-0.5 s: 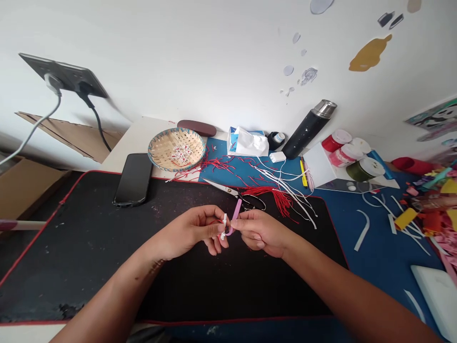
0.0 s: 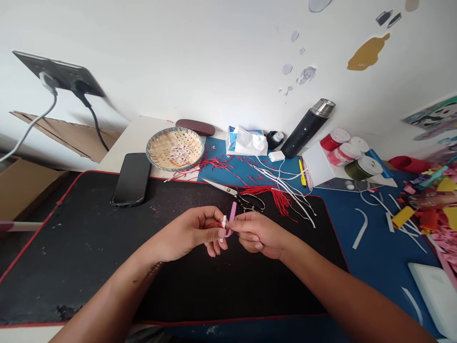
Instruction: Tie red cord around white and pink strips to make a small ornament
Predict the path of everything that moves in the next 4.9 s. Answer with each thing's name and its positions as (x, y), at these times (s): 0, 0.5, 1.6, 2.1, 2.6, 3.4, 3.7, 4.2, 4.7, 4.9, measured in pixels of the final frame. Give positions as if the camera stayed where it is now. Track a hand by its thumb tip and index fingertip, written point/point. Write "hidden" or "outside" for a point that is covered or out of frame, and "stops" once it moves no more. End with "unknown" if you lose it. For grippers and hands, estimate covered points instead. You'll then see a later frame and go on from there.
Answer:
pink curved tweezers: (232, 217) (227, 214) (229, 237) (230, 244) (230, 236) (229, 232) (228, 227) (235, 253) (243, 258) (241, 260)
small white ornament with red cord: (224, 227) (219, 220) (216, 214) (219, 215) (219, 214) (218, 214) (219, 216) (221, 220) (223, 225) (223, 227)
left hand: (233, 232)/(226, 231) (230, 224)/(223, 224) (222, 215)/(220, 215) (226, 213)/(223, 216) (225, 212)/(222, 216) (223, 212)/(222, 215) (225, 214)/(223, 217) (230, 219)/(223, 223) (233, 226)/(226, 230) (233, 226)/(226, 233)
right hand: (226, 222)/(235, 233) (225, 214)/(230, 227) (221, 229)/(222, 239) (223, 230)/(222, 241) (225, 230)/(225, 238) (225, 229)/(224, 236) (226, 228)/(224, 238) (224, 236)/(226, 248) (226, 237)/(231, 252) (225, 238)/(230, 253)

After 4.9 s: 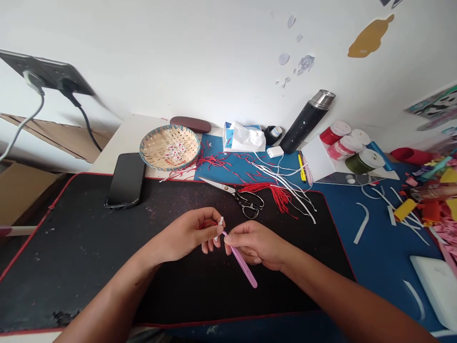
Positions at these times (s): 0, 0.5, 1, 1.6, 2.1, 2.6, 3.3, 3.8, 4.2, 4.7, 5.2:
pink curved tweezers: (240, 260) (240, 261) (230, 243) (202, 234) stops
small white ornament with red cord: (220, 227) (220, 226) (206, 201) (206, 201) (217, 212) (222, 206) (221, 208) stops
left hand: (230, 226)/(223, 233) (230, 225)/(223, 232) (211, 196)/(209, 201) (211, 198)/(203, 203) (227, 212)/(215, 213) (226, 215)/(218, 205) (228, 215)/(219, 206) (227, 217)/(220, 210) (228, 214)/(219, 208) (226, 217)/(220, 212) (226, 217)/(220, 201)
right hand: (222, 238)/(228, 253) (222, 237)/(227, 253) (219, 228)/(224, 238) (220, 205)/(216, 209) (221, 213)/(219, 213) (226, 208)/(226, 209) (225, 210)/(223, 212) stops

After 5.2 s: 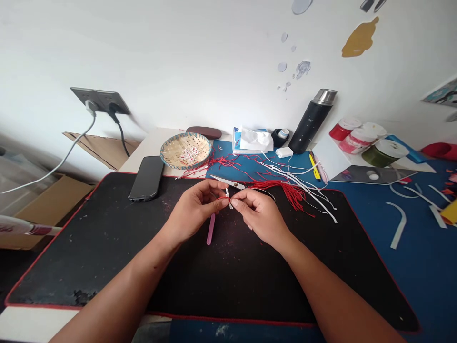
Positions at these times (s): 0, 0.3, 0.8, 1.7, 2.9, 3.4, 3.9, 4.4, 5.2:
small white ornament with red cord: (228, 198) (228, 201) (227, 202) (227, 204) (227, 209) (228, 208) (230, 202) stops
left hand: (234, 201)/(228, 189) (232, 201)/(229, 193) (233, 201)/(228, 196) (233, 202)/(229, 197) (232, 210)/(229, 203) (233, 209)/(231, 202) (233, 207)/(234, 190) (232, 205)/(234, 191) (231, 201)/(231, 189)
right hand: (232, 200)/(231, 205) (231, 201)/(230, 207) (232, 202)/(229, 207) (232, 205)/(229, 207) (231, 211)/(229, 215) (233, 209)/(231, 214) (234, 205)/(233, 208) stops

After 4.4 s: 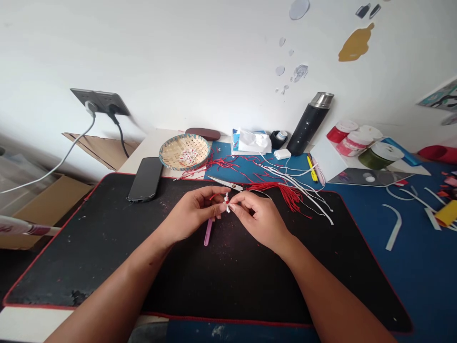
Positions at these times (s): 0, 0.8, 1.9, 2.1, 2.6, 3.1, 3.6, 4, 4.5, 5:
left hand: (230, 207)/(232, 193) (229, 202)/(229, 191) (231, 203)/(228, 192) (232, 205)/(228, 194) (231, 209)/(229, 198) (228, 198)/(217, 194) (230, 200)/(221, 200) (227, 193)/(225, 191) (230, 200)/(227, 206) (227, 192)/(223, 199)

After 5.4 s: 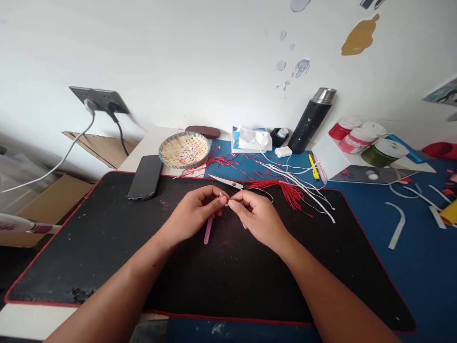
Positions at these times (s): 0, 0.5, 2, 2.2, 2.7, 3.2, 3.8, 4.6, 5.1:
left hand: (233, 197)/(228, 204) (232, 202)/(226, 202) (231, 205)/(227, 209) (231, 204)/(227, 209) (231, 202)/(229, 206) (229, 201)/(230, 203) (231, 198)/(228, 211) (232, 200)/(232, 202) (236, 209)/(231, 206)
right hand: (229, 202)/(228, 208) (231, 198)/(229, 205) (231, 203)/(229, 206) (232, 203)/(231, 207) (232, 197)/(235, 203) (232, 197)/(235, 203) (234, 195)/(237, 202) (230, 198)/(235, 204) (231, 197)/(234, 206)

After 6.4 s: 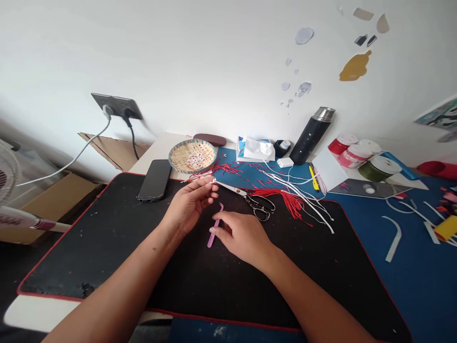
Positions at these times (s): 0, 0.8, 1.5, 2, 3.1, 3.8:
pink curved tweezers: (215, 227) (225, 227) (250, 211) (256, 214) (261, 213) (261, 211)
small white ornament with red cord: (214, 183) (218, 192) (229, 198) (239, 206) (237, 201) (242, 208)
left hand: (214, 185)/(214, 180) (224, 189)/(220, 193) (231, 195)/(228, 204) (239, 207)/(237, 214) (239, 203)/(233, 202) (244, 213)/(242, 213)
right hand: (212, 229)/(212, 220) (221, 234)/(219, 223) (245, 205)/(242, 198) (242, 201)/(239, 199) (242, 199)/(241, 204) (243, 199)/(243, 206)

